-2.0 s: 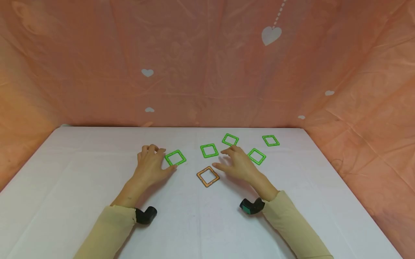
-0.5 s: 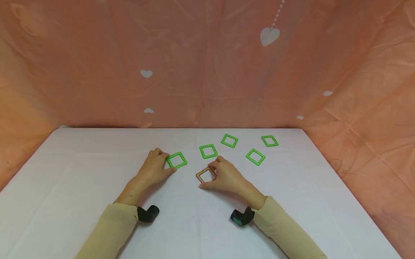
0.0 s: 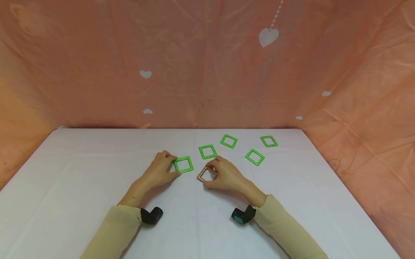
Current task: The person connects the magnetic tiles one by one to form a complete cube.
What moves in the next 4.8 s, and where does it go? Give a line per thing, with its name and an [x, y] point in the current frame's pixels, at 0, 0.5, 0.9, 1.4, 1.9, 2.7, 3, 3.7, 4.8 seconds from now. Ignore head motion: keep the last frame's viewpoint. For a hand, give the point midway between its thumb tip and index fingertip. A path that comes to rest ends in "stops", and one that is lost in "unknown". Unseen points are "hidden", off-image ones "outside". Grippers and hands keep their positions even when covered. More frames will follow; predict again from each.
green square magnetic tile: [184, 165] [186, 166] [188, 169] [193, 170] [193, 170] [194, 170] [194, 171] [194, 171] [198, 174]
orange and blue square magnetic tile: [207, 176] [208, 170] [207, 166] [207, 166] [206, 166] [205, 165] [205, 165] [205, 163] [204, 160]
left hand: [175, 166] [178, 167] [181, 169] [185, 171] [184, 170] [187, 171] [186, 171] [183, 173] [189, 178]
right hand: [202, 176] [202, 171] [202, 166] [203, 164] [202, 164] [202, 160] [204, 159] [204, 158] [205, 155]

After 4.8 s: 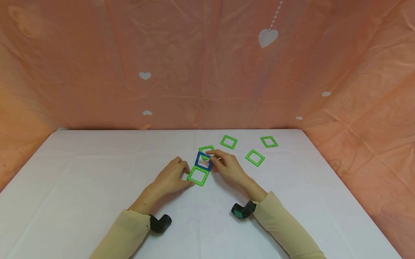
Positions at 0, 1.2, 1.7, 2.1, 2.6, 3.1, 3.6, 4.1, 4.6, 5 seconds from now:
orange and blue square magnetic tile: [204, 161] [198, 161] [195, 159] stops
green square magnetic tile: [207, 152] [207, 152] [207, 152] [207, 152] [207, 152] [207, 152] [211, 157] [212, 159] stops
left hand: [189, 180] [192, 167] [190, 165] stops
right hand: [205, 156] [198, 165] [195, 166] [194, 162] [203, 150] [201, 154] [205, 158] stops

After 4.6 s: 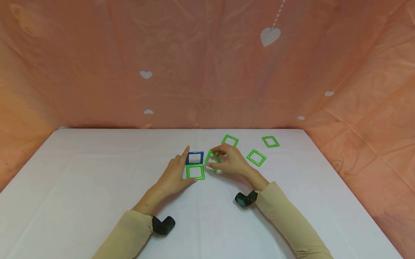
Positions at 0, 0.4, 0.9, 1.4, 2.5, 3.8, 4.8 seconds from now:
green square magnetic tile: [213, 160] [213, 161] [211, 163] [210, 166] [205, 166] [206, 164] [206, 161]

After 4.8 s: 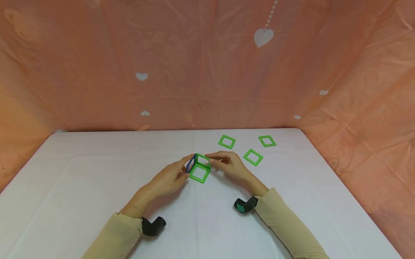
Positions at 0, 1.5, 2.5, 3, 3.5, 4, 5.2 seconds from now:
green square magnetic tile: [227, 142] [227, 142] [227, 142] [226, 141] [225, 142] [224, 148] [216, 157]
right hand: [206, 160] [203, 156] [218, 139] [221, 138] [220, 141] [218, 146] [210, 152]

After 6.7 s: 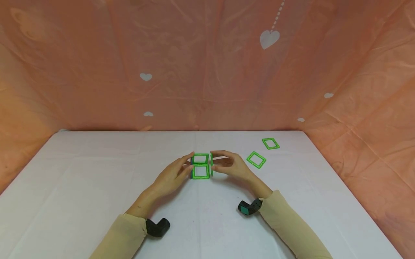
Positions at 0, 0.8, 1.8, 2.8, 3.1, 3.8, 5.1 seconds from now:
orange and blue square magnetic tile: [192, 165] [193, 165] [192, 165] [192, 167] [193, 167] [195, 169] [200, 172]
green square magnetic tile: [211, 164] [211, 164] [210, 164] [210, 165] [211, 164] [210, 161] [205, 158]

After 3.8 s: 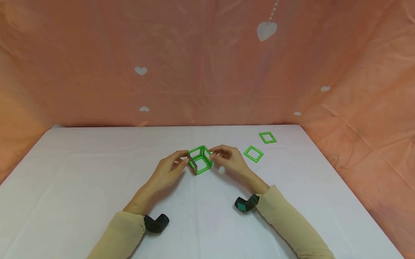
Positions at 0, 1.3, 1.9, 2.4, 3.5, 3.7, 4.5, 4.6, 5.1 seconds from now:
orange and blue square magnetic tile: [193, 164] [198, 167] [199, 170] stops
green square magnetic tile: [196, 153] [193, 155] [191, 160] stops
green square magnetic tile: [207, 156] [203, 153] [199, 153] stops
right hand: [209, 155] [204, 154] [203, 155] [202, 155] [222, 149] [232, 146] [246, 148] stops

